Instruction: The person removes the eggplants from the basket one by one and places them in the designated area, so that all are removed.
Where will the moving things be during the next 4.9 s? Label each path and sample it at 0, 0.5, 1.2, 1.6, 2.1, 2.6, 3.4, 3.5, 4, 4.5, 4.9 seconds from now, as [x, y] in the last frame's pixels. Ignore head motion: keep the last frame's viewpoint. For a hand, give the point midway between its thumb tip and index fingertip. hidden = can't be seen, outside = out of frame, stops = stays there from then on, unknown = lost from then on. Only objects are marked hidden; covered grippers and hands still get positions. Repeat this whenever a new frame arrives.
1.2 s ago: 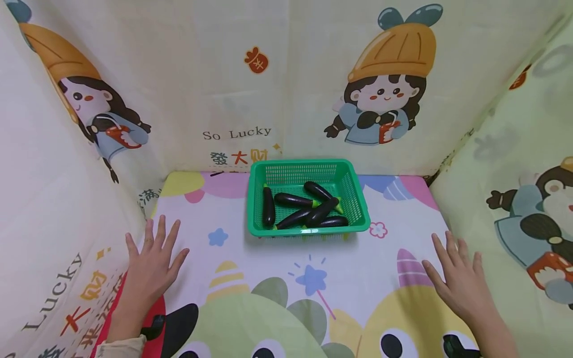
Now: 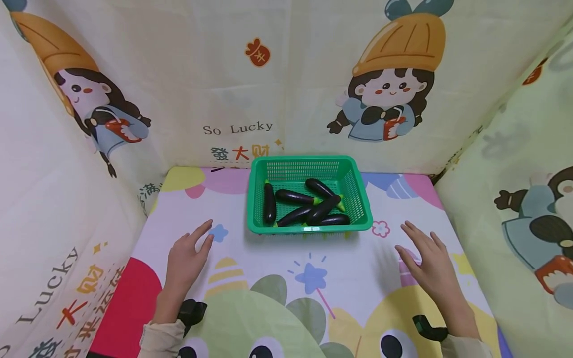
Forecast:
dark purple eggplant: [324, 209] [324, 209] [324, 209] [324, 209] [324, 209] [324, 209] [318, 207] [320, 204] [338, 191] [377, 194] [385, 206]
left hand: [208, 231] [227, 224] [241, 220] [246, 217] [247, 216] [246, 216] stops
right hand: [400, 240] [387, 236] [360, 222] [341, 212] [324, 209] [317, 210] [314, 208] [315, 206] [335, 189] [382, 181] [391, 195]

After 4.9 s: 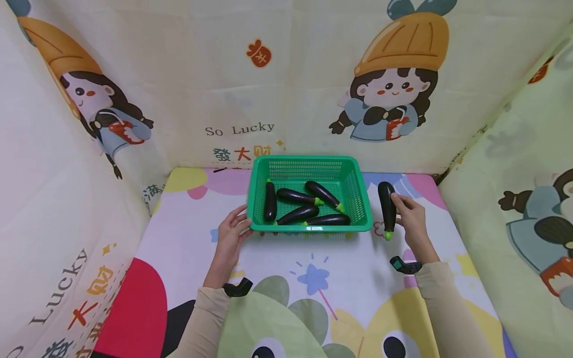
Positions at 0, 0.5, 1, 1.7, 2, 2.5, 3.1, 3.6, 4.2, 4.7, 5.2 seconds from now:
dark purple eggplant: [388, 208] [386, 220] [384, 224] [383, 224] [383, 219] stops
dark purple eggplant: [330, 220] [330, 220] [330, 220] [330, 220] [330, 220] [330, 220] [330, 220] [330, 220] [325, 221] [323, 221] [320, 214]
right hand: [394, 196] [392, 208] [391, 211] [393, 211] [395, 202] [373, 194] [336, 212] [329, 220] [328, 221] [329, 219] [329, 211]

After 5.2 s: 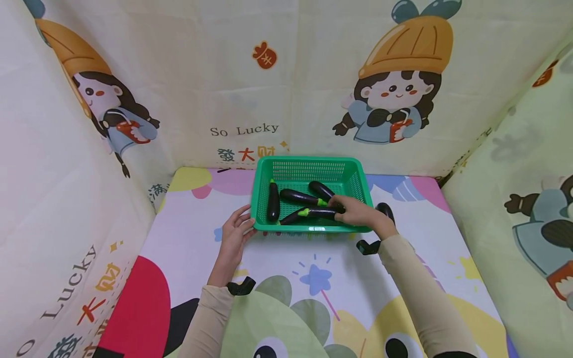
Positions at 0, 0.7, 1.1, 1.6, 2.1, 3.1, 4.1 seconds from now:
dark purple eggplant: [323, 213] [333, 203] [338, 195] [345, 190] [359, 189] [397, 199] [408, 220]
right hand: [332, 212] [339, 199] [344, 194] [352, 194] [366, 196] [403, 206] [415, 225]

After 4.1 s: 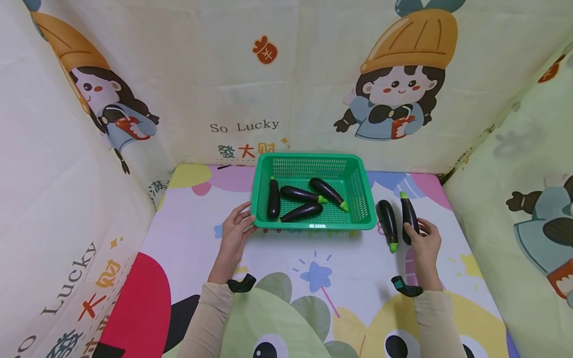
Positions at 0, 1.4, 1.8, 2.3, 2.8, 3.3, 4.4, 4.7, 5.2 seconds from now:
right hand: [416, 222] [413, 224] [413, 217] [404, 209] [368, 198] [321, 204] [303, 212] [305, 212] [312, 210]

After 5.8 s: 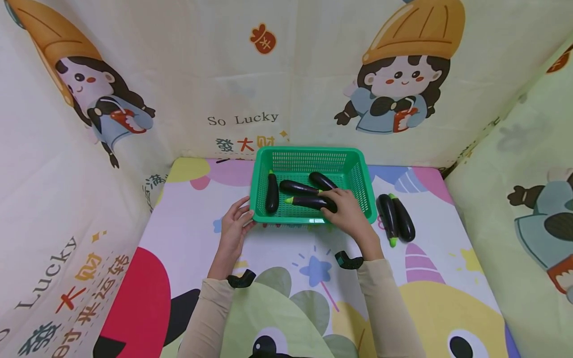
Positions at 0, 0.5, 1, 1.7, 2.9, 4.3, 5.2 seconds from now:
dark purple eggplant: [312, 203] [321, 198] [352, 191] [394, 196] [426, 222] [419, 224] [422, 225]
right hand: [321, 203] [331, 201] [358, 196] [402, 203] [435, 228] [438, 225] [398, 200]

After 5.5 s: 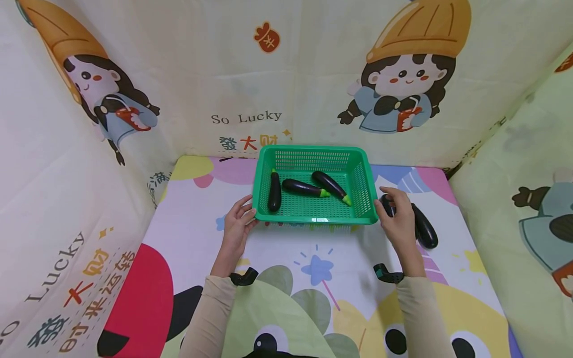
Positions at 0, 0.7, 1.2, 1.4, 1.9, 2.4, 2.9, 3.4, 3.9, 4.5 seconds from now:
right hand: [381, 195] [347, 186] [340, 183] [338, 181] [336, 183] [337, 185] [337, 191] [335, 189] [337, 185] [342, 184]

